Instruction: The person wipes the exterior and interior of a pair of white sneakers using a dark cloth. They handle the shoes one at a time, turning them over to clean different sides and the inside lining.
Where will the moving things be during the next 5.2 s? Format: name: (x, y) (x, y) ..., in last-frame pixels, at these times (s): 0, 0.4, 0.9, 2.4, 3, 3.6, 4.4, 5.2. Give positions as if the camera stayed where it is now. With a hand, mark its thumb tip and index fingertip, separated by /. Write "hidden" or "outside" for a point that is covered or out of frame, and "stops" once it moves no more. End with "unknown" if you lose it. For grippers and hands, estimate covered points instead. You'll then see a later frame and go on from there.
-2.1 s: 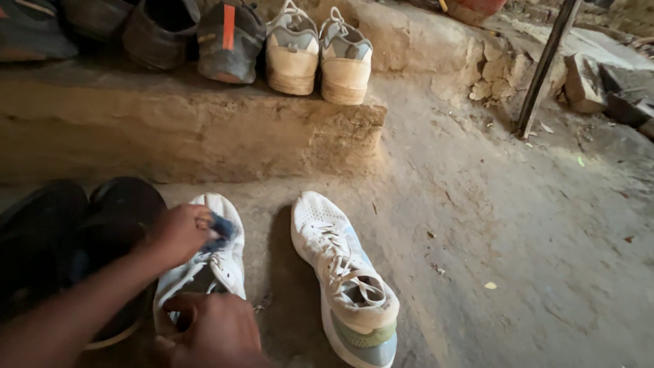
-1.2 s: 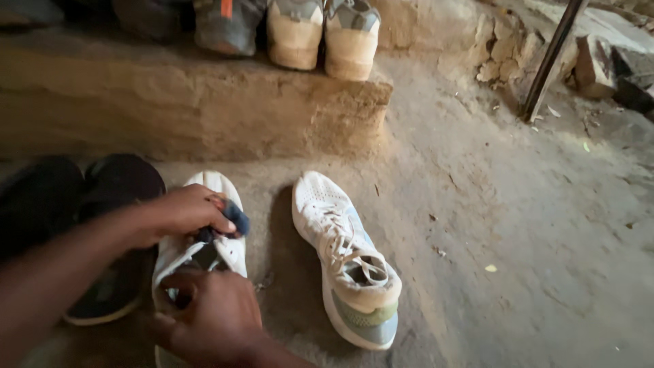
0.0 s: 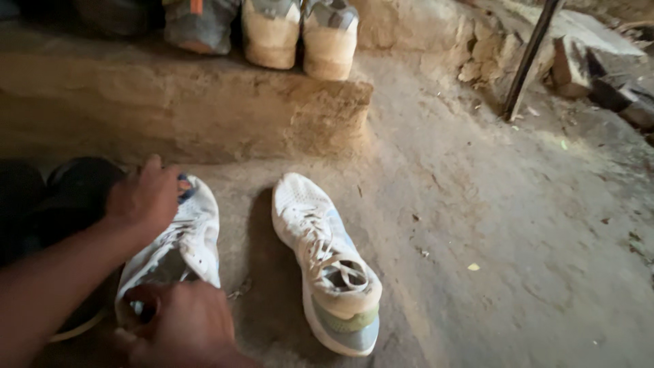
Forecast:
dark blue cloth: (183, 188) (181, 187) (179, 192) (152, 216) (186, 231) (184, 217) (224, 159) (186, 183)
white knit sneaker: (174, 268) (171, 274) (171, 285) (165, 317) (173, 285) (180, 295) (193, 282) (195, 291)
left hand: (182, 187)/(181, 185) (169, 185)/(172, 177) (168, 201)/(162, 189) (161, 223)/(134, 180) (158, 262)/(164, 242) (174, 268)/(170, 218) (200, 253)/(170, 203) (198, 260)/(161, 199)
right hand: (115, 338)/(126, 300) (114, 342)/(130, 300) (109, 338)/(126, 296) (160, 263)/(165, 195) (177, 250)/(185, 237) (196, 223)/(197, 213) (226, 187)/(238, 182) (194, 200)/(177, 189)

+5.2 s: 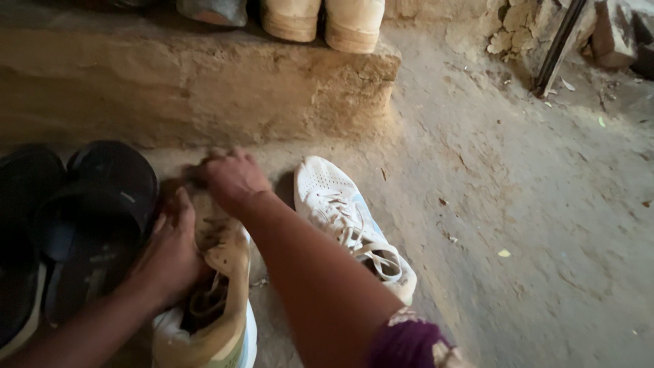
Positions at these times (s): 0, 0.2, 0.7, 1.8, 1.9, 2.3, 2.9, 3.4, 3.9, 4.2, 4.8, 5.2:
dark blue cloth: (198, 174) (192, 179) (210, 232) (139, 251) (145, 223) (147, 264) (103, 226) outside hidden hidden outside hidden
white knit sneaker: (213, 286) (213, 283) (206, 276) (154, 275) (155, 278) (156, 273) (216, 240) stops
left hand: (214, 253)/(174, 190) (208, 251)/(184, 186) (186, 239)/(174, 194) (146, 241)/(159, 226) (137, 238)/(154, 230) (146, 234)/(165, 232) (111, 224)/(144, 203) outside outside outside outside outside
right hand: (207, 191)/(190, 180) (208, 180)/(202, 169) (235, 256)/(219, 236) (183, 269)/(172, 259) (186, 253)/(175, 241) (182, 284)/(181, 267) (118, 230)/(156, 225) outside unknown

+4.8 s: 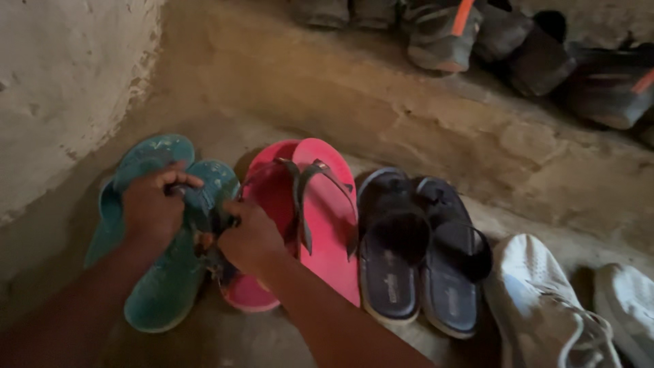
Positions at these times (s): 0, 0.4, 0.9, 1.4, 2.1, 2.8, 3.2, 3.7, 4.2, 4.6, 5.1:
dark blue cloth: (213, 250) (195, 242) (238, 244) (340, 277) (350, 259) (405, 277) (398, 280) (537, 302) (501, 317) (509, 328) (523, 316)
white knit sneaker: (547, 312) (547, 312) (547, 312) (547, 312) (547, 312) (547, 312) (547, 312) (538, 367) (497, 352) (494, 347) (508, 360)
black slide sandal: (391, 245) (391, 245) (391, 245) (391, 245) (379, 254) (375, 247) (365, 251) (370, 251) stops
black slide sandal: (451, 256) (451, 256) (451, 256) (451, 256) (451, 256) (445, 261) (422, 271) stops
pink flip-flop: (327, 220) (327, 220) (327, 220) (338, 255) (333, 251) (509, 284) stops
pink flip-flop: (264, 220) (253, 224) (251, 219) (251, 225) (246, 233) (309, 185) hidden hidden hidden hidden hidden
teal flip-flop: (182, 245) (182, 223) (185, 226) (185, 226) (185, 226) hidden hidden hidden hidden hidden hidden
left hand: (173, 193)/(192, 185) (171, 173)/(189, 162) (224, 179)/(225, 169) (302, 219)/(298, 188) (308, 212)/(313, 177) (394, 248)/(409, 221) (379, 242)/(394, 218) (542, 338)/(540, 291) (481, 332)/(488, 289) (473, 323)/(480, 277) (484, 336)/(471, 332)
right hand: (218, 233)/(222, 206) (184, 231)/(189, 204) (256, 222)/(262, 208) (349, 254)/(368, 239) (359, 249)/(368, 233) (414, 260)/(432, 233) (409, 259)/(421, 232) (549, 280)/(549, 258) (508, 321)/(491, 304) (523, 336)/(512, 319) (540, 335)/(532, 321)

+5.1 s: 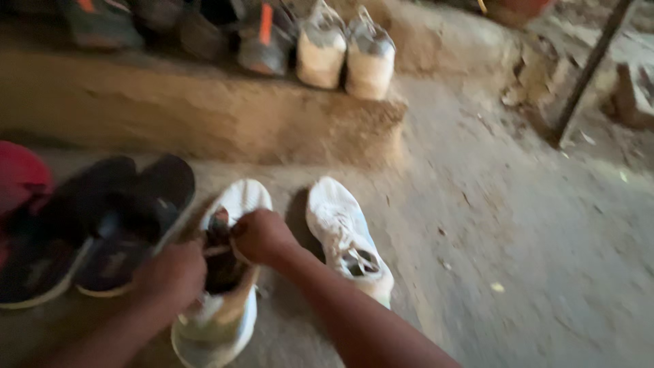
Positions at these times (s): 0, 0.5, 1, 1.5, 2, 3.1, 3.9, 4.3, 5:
dark blue cloth: (220, 230) (229, 220) (230, 228) (233, 214) (221, 201) (227, 198) (207, 217) (204, 227) (198, 216)
white knit sneaker: (223, 274) (215, 271) (223, 274) (224, 271) (227, 269) (227, 277) (234, 275) (236, 277) (238, 269)
left hand: (193, 263)/(192, 265) (190, 254)/(202, 236) (198, 250)/(204, 238) (199, 257)/(204, 233) (203, 259)/(204, 230) (206, 256)/(208, 234) (197, 244)/(203, 263) (209, 254)/(207, 254) (202, 253)/(205, 252)
right hand: (235, 240)/(234, 232) (239, 240)/(242, 230) (237, 234)/(240, 226) (245, 213)/(241, 204) (243, 211)/(238, 202) (242, 201)/(245, 199) (223, 219)/(219, 214) (226, 219)/(224, 214) (220, 220)/(211, 210)

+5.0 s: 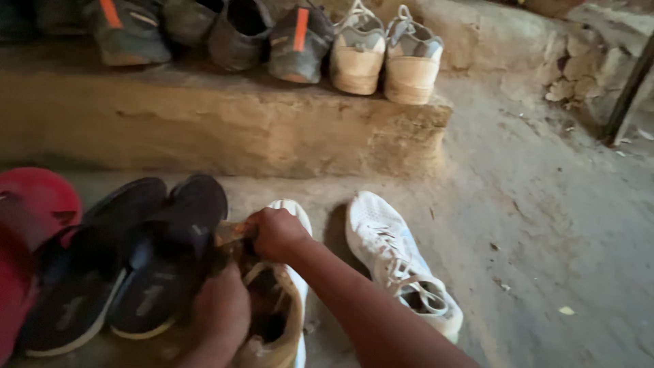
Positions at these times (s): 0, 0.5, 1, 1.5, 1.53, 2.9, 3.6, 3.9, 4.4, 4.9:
dark blue cloth: (233, 239) (244, 260) (261, 247) (264, 252) (269, 252) (299, 228) (415, 231) (413, 240) (388, 246) (375, 276)
white knit sneaker: (276, 294) (264, 304) (263, 302) (262, 297) (261, 298) (225, 262) (236, 249) stops
white knit sneaker: (402, 266) (402, 266) (402, 266) (402, 266) (402, 266) (402, 266) (402, 266) (398, 274) (327, 279) (320, 255)
left hand: (237, 278)/(239, 275) (258, 276)/(249, 262) (240, 270)/(246, 258) (235, 284)/(240, 261) (235, 284)/(240, 260) (253, 218)/(266, 195) (433, 313)/(428, 294) (406, 331)/(412, 291) (337, 331)/(339, 282) (330, 308)/(337, 306)
right hand: (256, 243)/(245, 232) (259, 264)/(237, 253) (281, 262)/(283, 250) (277, 270)/(285, 254) (279, 271)/(288, 255) (317, 248)/(310, 222) (428, 228)/(418, 212) (422, 246)/(417, 228) (405, 235)/(401, 219) (372, 299)/(360, 277)

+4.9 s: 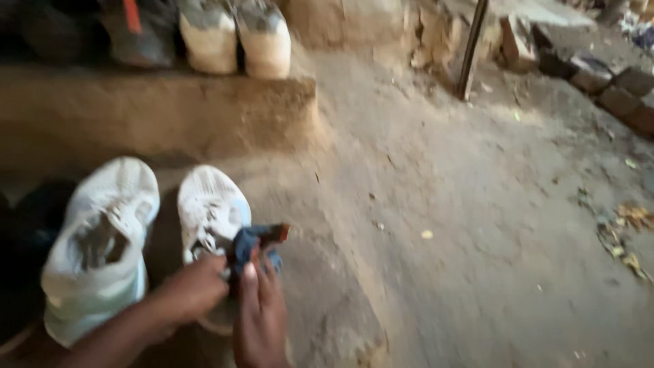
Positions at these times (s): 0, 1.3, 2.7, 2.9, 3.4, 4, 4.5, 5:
dark blue cloth: (255, 245) (246, 218) (256, 248) (246, 222) (247, 217) (249, 219) (245, 224) (231, 258)
left hand: (227, 286)/(236, 284) (242, 264)/(243, 241) (237, 266)/(247, 241) (241, 267)/(242, 242) (242, 264)/(246, 247) (239, 265)/(241, 245) (230, 267)/(233, 245) (213, 244)/(218, 243)
right hand: (249, 266)/(245, 250) (255, 232)/(250, 219) (258, 270)/(249, 255) (250, 238)/(244, 229) (249, 228)/(242, 218) (257, 231)/(250, 221) (246, 225)/(242, 220) (239, 271)/(233, 255)

